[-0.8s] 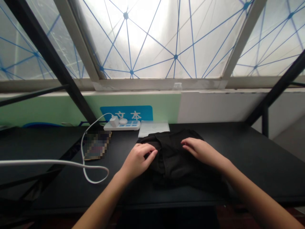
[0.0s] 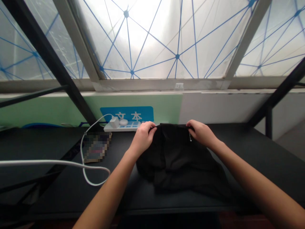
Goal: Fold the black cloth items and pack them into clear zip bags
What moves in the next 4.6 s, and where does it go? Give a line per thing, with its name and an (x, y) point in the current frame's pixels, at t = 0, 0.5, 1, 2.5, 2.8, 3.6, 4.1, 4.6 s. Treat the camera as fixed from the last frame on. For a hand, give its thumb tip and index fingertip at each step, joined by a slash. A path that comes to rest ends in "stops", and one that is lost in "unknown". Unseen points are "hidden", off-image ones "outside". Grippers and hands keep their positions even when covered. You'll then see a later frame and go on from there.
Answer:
black cloth item: (173, 143) (181, 173) (181, 172) (160, 167) (166, 162) (189, 159) (189, 161) (190, 165)
left hand: (155, 128)/(156, 129) (162, 175)/(163, 174) (161, 168)/(165, 165) (151, 157)/(151, 144) (167, 160)/(168, 143) (182, 160)/(175, 142) (177, 170)/(184, 158) (185, 171)/(188, 164)
right hand: (191, 128)/(187, 127) (206, 168)/(201, 166) (205, 166)/(196, 162) (166, 190)/(163, 161) (167, 170)/(165, 161) (195, 151)/(195, 148) (199, 151)/(201, 156) (196, 176)/(187, 161)

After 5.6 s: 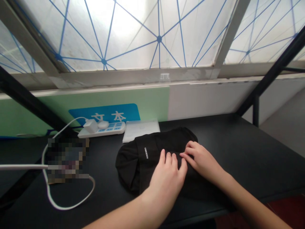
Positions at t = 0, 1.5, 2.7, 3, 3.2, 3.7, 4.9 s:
black cloth item: (183, 165) (159, 162) (164, 153) (167, 147) (169, 152) (161, 161) (166, 158)
frosted ROCKBROS zip bag: (141, 130) (141, 130) (145, 128) (148, 125) (153, 136) (152, 138) (149, 136)
left hand: (179, 172)/(183, 159) (145, 145)/(146, 142) (136, 124)/(138, 125) (140, 123)/(141, 125) (148, 146)/(149, 149) (150, 151)/(155, 146) (156, 151)/(159, 151)
right hand: (182, 153)/(185, 159) (167, 161)/(152, 156) (170, 156)/(156, 151) (174, 150)/(163, 141) (176, 155)/(167, 141) (164, 173)/(154, 170) (167, 154)/(160, 149)

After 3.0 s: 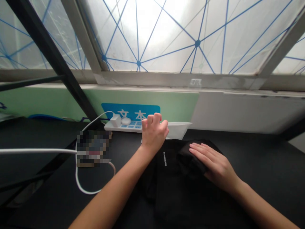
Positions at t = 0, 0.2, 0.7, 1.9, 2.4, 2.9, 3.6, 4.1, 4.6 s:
black cloth item: (193, 159) (197, 166) (186, 174) (190, 171) (186, 168) (183, 168) (179, 162) (182, 159) (178, 155)
frosted ROCKBROS zip bag: (173, 130) (177, 143) (174, 144) (173, 142) (176, 141) (173, 142) (174, 143) (171, 143) (171, 141)
left hand: (165, 126)/(165, 128) (172, 153)/(171, 156) (170, 158)/(176, 153) (181, 161)/(183, 161) (173, 163)/(169, 169) (173, 160)/(171, 165) (173, 160)/(173, 162) (175, 165)/(175, 167) (161, 157)/(169, 150)
right hand: (201, 165)/(190, 151) (205, 173)/(196, 153) (190, 189)/(177, 182) (192, 167)/(183, 159) (194, 164)/(186, 155) (189, 170)/(180, 160) (180, 160)/(177, 155) (181, 158)/(179, 159) (194, 150)/(189, 147)

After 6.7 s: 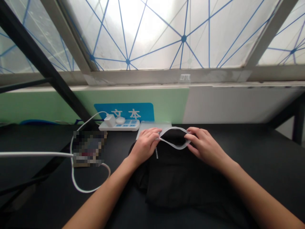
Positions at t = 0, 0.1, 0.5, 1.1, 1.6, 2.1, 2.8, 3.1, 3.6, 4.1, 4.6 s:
frosted ROCKBROS zip bag: (169, 137) (169, 136) (170, 136) (170, 142) (175, 157) (171, 163) (175, 158) (175, 155) (173, 156) (173, 158) (173, 165)
left hand: (159, 139)/(161, 140) (160, 141)/(164, 142) (163, 148)/(172, 146) (154, 142)/(155, 140) (156, 138)/(159, 143) (152, 141)/(158, 145) (151, 139)/(152, 134) (177, 162)/(178, 144) (182, 170)/(177, 148) (180, 169)/(178, 148) (177, 182)/(173, 150)
right hand: (188, 143)/(184, 137) (184, 147)/(179, 140) (182, 145)/(179, 143) (190, 140)/(189, 142) (186, 140)/(184, 139) (164, 143)/(168, 148) (196, 141)/(198, 143) (172, 170)/(169, 145) (176, 172)/(169, 149) (175, 173)/(169, 151) (179, 178)/(175, 150)

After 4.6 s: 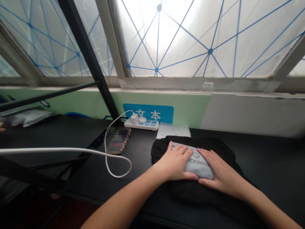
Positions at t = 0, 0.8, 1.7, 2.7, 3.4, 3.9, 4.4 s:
frosted ROCKBROS zip bag: (194, 163) (155, 132) (143, 129) stops
black cloth item: (195, 192) (195, 192) (195, 192) (202, 169) (195, 167) (203, 169) (222, 190)
left hand: (199, 179)/(195, 150) (167, 143)/(175, 123) (159, 137)/(154, 129) (186, 178)/(191, 180) (177, 151)/(178, 154) (188, 190)/(189, 185) (185, 177)/(183, 179)
right hand: (199, 177)/(196, 150) (167, 138)/(165, 127) (191, 148)/(188, 141) (221, 198)/(209, 186) (227, 184)/(218, 178) (236, 185)/(228, 174) unknown

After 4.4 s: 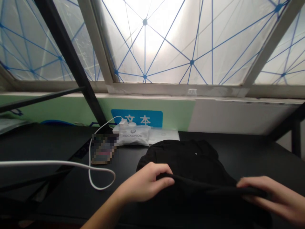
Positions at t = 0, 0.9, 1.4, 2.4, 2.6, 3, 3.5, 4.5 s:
black cloth item: (203, 190) (185, 167) (187, 167) (192, 172) (188, 160) (188, 161) (188, 163) (184, 164)
left hand: (173, 181)/(171, 184) (173, 154)/(168, 154) (180, 158)/(175, 159) (174, 188)/(180, 187) (186, 179)/(180, 177) (182, 158)/(184, 160) (181, 158)/(173, 148) unknown

